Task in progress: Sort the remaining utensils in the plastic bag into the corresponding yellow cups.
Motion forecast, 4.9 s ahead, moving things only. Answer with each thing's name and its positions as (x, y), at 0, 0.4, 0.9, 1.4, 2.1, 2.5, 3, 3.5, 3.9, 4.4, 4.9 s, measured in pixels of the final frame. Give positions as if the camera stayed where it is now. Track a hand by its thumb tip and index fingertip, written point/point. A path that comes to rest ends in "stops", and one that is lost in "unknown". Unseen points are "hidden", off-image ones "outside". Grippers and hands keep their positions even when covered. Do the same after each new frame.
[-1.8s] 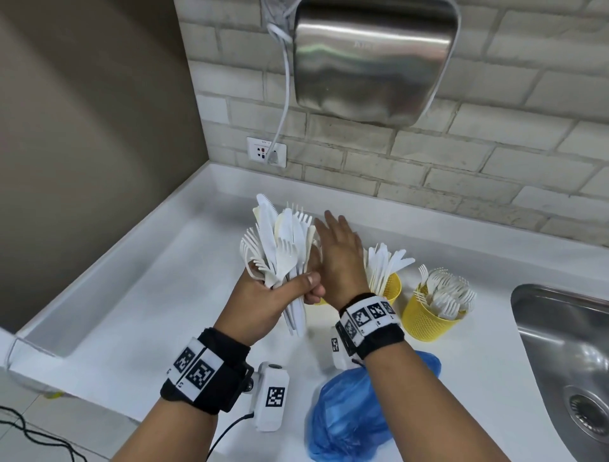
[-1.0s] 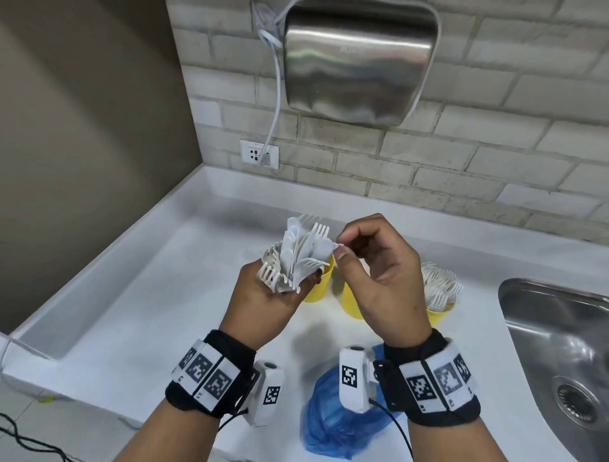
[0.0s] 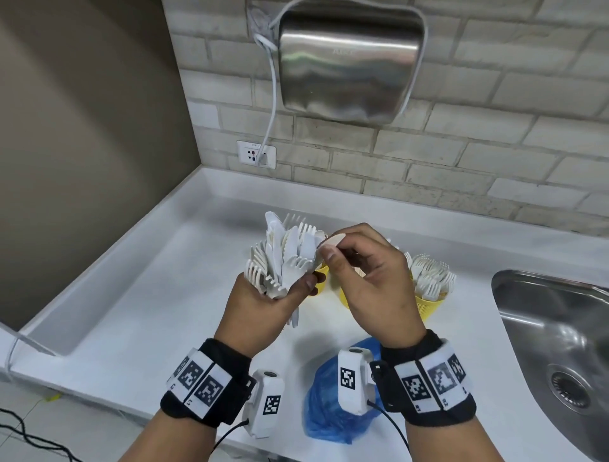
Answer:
bunch of white plastic cutlery, mostly forks: (284, 265) (289, 265) (330, 264) (364, 267) (372, 254) (350, 253) (364, 250) (363, 252) (361, 252) (365, 249) (367, 250)
bunch of white plastic knives: (330, 244) (369, 239) (419, 242) (438, 248) (446, 235) (437, 235) (463, 213) (470, 213) (435, 229) (448, 223) (483, 212)
left hand: (311, 275)/(310, 269) (312, 276)/(317, 276) (353, 277)/(359, 280) (389, 281)/(389, 270) (383, 258)/(389, 249) (349, 267)/(356, 254) (400, 252)/(357, 253) (383, 259)/(379, 258) (382, 259)/(379, 259) (386, 261)/(384, 262) (388, 260)/(390, 257)
right hand: (326, 249)/(324, 258) (398, 219)/(387, 230) (403, 226)/(392, 223) (413, 243)/(410, 240) (424, 237)/(421, 232) (412, 228)/(409, 223) (463, 203)/(453, 209) (481, 196)/(448, 197) (405, 230)/(408, 227) (434, 213)/(435, 216) (487, 198)/(468, 203)

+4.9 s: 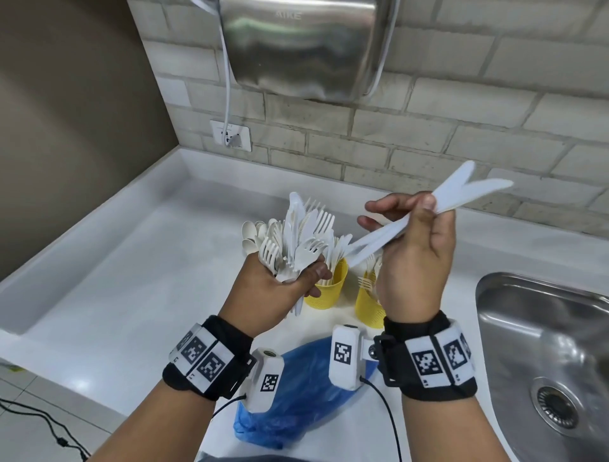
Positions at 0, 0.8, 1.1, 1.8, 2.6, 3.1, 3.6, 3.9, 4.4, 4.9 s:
bunch of white plastic cutlery, mostly forks: (295, 251) (307, 256) (306, 253) (306, 249) (312, 252) (316, 262) (314, 261) (314, 261) (317, 262) (320, 263)
bunch of white plastic knives: (421, 215) (376, 207) (399, 198) (387, 211) (456, 208) (405, 208) (429, 197) (392, 211) (421, 191) (509, 221)
left hand: (318, 264)/(320, 260) (331, 274)/(330, 273) (330, 272)/(325, 274) (334, 263)/(327, 263) (336, 270)/(327, 278) (324, 273)/(314, 272) (321, 275)/(312, 272) (322, 275)/(313, 273) (328, 276)/(322, 270) (329, 278)/(324, 272)
right hand: (427, 198)/(403, 204) (342, 221)/(344, 221) (371, 199)/(371, 203) (351, 214)/(357, 226) (469, 184)/(450, 201) (356, 227)/(355, 224) (384, 201)/(382, 206) (355, 225)/(351, 234) (386, 191)/(384, 207) (510, 198)/(490, 206)

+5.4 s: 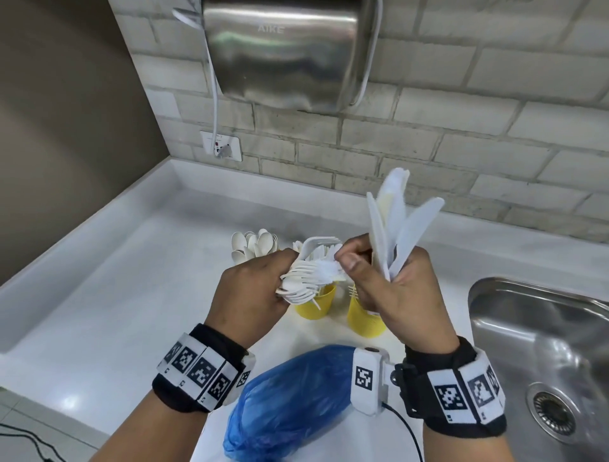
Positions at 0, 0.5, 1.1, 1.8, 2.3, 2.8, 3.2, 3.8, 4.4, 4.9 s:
bunch of white plastic cutlery, mostly forks: (304, 279) (304, 278) (302, 270) (304, 275) (304, 272) (299, 270) (282, 272) (290, 284) (308, 271) (311, 273)
bunch of white plastic knives: (391, 246) (386, 251) (377, 252) (407, 245) (387, 253) (427, 266) (450, 240) (381, 250) (374, 233) (382, 230)
left hand: (283, 290)/(290, 271) (279, 291)/(285, 269) (286, 290)/(282, 269) (287, 295)/(280, 279) (286, 294)/(279, 278) (299, 284)/(290, 275) (302, 276)/(309, 281) (319, 293)/(326, 292) (303, 286)/(300, 286) (307, 285)/(305, 280)
right hand: (349, 257)/(344, 264) (347, 262)/(343, 260) (331, 271)/(339, 257) (373, 254)/(357, 249) (351, 248)/(350, 271) (432, 247)/(426, 251) (427, 213)/(416, 239) (354, 239)/(339, 273) (338, 244)/(336, 237) (347, 241)/(344, 244)

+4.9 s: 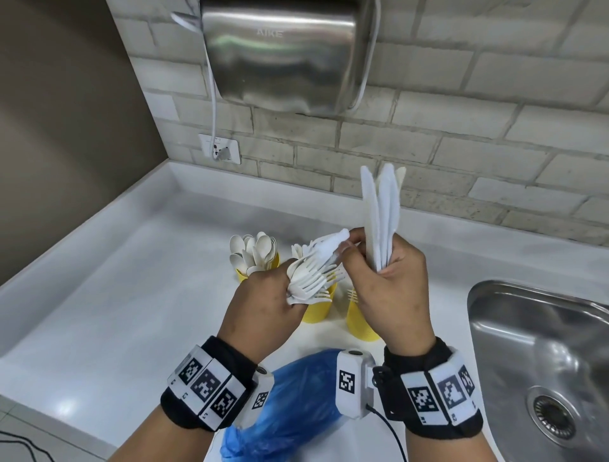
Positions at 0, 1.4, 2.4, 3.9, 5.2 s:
bunch of white plastic knives: (381, 233) (453, 252) (374, 245) (410, 247) (489, 234)
left hand: (306, 288)/(304, 284) (304, 287)/(304, 276) (302, 291)/(302, 278) (300, 300)/(307, 276) (321, 296)/(332, 299)
right hand: (346, 244)/(343, 247) (445, 235)/(435, 231) (338, 257)/(341, 257) (362, 245)/(370, 258) (483, 200)/(457, 222)

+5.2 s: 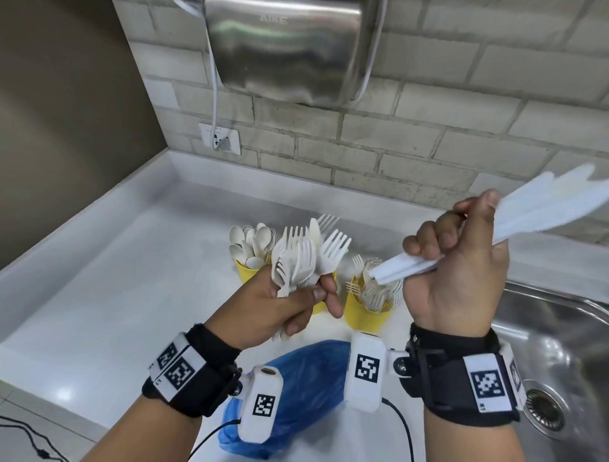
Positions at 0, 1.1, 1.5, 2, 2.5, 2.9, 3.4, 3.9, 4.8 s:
bunch of white plastic cutlery, mostly forks: (301, 270) (305, 271) (307, 270) (292, 261) (287, 273) (278, 276) (270, 275) (238, 262) (244, 245)
bunch of white plastic knives: (490, 227) (377, 220) (393, 217) (447, 232) (388, 199) (347, 229) (337, 235) (420, 245) (309, 251)
left hand: (320, 286)/(332, 289) (301, 286)/(322, 295) (312, 281)/(321, 290) (311, 266)/(316, 283) (309, 247)/(318, 270) (301, 250)/(313, 264) (296, 252)/(301, 260) (261, 238)/(266, 258) (274, 240)/(263, 266)
right hand: (486, 193)/(459, 215) (340, 238)/(342, 244) (352, 227)/(365, 242) (435, 204)/(431, 206) (351, 193)/(342, 205) (303, 224)/(311, 236) (301, 224)/(309, 229) (388, 230)/(384, 235) (297, 256)/(308, 258)

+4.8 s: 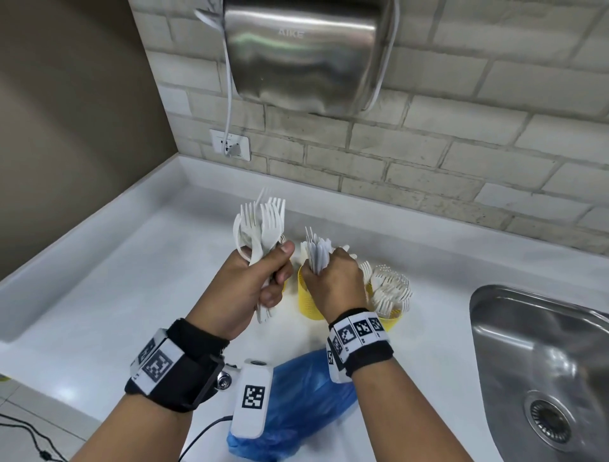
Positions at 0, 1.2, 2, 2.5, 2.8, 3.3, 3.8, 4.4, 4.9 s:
bunch of white plastic cutlery, mostly forks: (261, 250) (290, 262) (311, 245) (321, 239) (338, 251) (407, 253) (457, 310) (425, 287) (409, 300)
bunch of white plastic knives: (319, 257) hidden hidden hidden hidden hidden (328, 268) stops
left hand: (289, 246)/(279, 271) (313, 280)/(306, 284) (313, 286)/(319, 263) (319, 264)/(320, 249) (329, 287)/(336, 271) (366, 308)/(353, 263) (371, 341)/(382, 315) (367, 328)/(380, 301) (367, 331)/(379, 316)
right hand: (307, 261)/(317, 264) (293, 233)/(304, 232) (290, 239)/(323, 225) (314, 222)/(362, 192) (298, 249)/(308, 240) (383, 242)/(388, 252) (437, 293)/(441, 310) (410, 276)/(414, 296) (389, 284)/(408, 289)

